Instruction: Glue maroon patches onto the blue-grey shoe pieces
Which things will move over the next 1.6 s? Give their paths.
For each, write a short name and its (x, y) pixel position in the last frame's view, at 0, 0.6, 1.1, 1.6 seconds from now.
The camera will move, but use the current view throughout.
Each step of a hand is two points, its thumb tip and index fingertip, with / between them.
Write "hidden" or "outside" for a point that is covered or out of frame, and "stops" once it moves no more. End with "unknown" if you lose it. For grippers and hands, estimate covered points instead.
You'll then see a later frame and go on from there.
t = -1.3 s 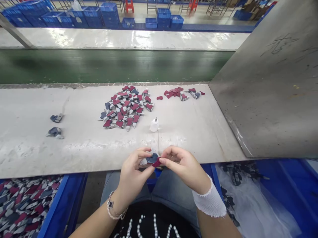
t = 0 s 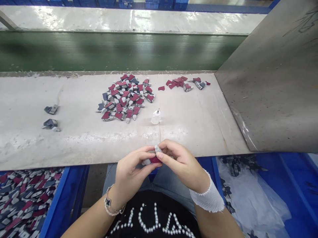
blue-grey shoe piece with maroon patch: (154, 157) (156, 156) (157, 171) (157, 172)
left hand: (156, 163)/(156, 156) (156, 164)/(154, 154) (163, 176)/(154, 176) (161, 180)/(154, 176)
right hand: (157, 152)/(156, 155) (157, 156)/(154, 159) (160, 176)/(151, 170) (161, 179)/(147, 167)

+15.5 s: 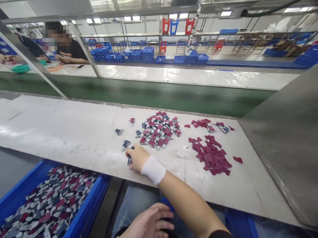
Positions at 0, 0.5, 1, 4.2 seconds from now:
blue-grey shoe piece: (127, 143) (121, 142) (113, 146) (99, 156)
left hand: (158, 206)/(168, 211) (123, 140)/(125, 134) (113, 138)/(118, 137) (2, 235)/outside
right hand: (129, 166)/(128, 156) (131, 137)/(132, 132) (136, 127)/(138, 129) (2, 232)/(12, 210)

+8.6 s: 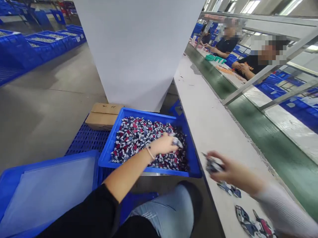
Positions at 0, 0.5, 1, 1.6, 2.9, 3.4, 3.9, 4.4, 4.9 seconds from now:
bunch of maroon and grey shoe pieces: hidden hidden outside outside outside outside outside outside (180, 142)
left hand: (183, 149)/(182, 147) (168, 141)/(167, 132) unknown

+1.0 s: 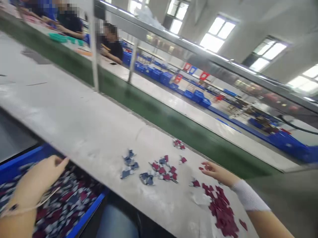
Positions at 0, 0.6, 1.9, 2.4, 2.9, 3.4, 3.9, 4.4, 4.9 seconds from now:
bunch of maroon and grey shoe pieces: (165, 169) (167, 171) (174, 172) (174, 168) (180, 161) (187, 153) (38, 205) hidden hidden
bunch of maroon and grey shoe pieces: (179, 144) (177, 145) (185, 160) (193, 159) (186, 162) (177, 166) (165, 171) hidden hidden
right hand: (201, 167)/(200, 163) (175, 154)/(170, 145) (181, 164)/(178, 155) (189, 166)/(185, 159) unknown

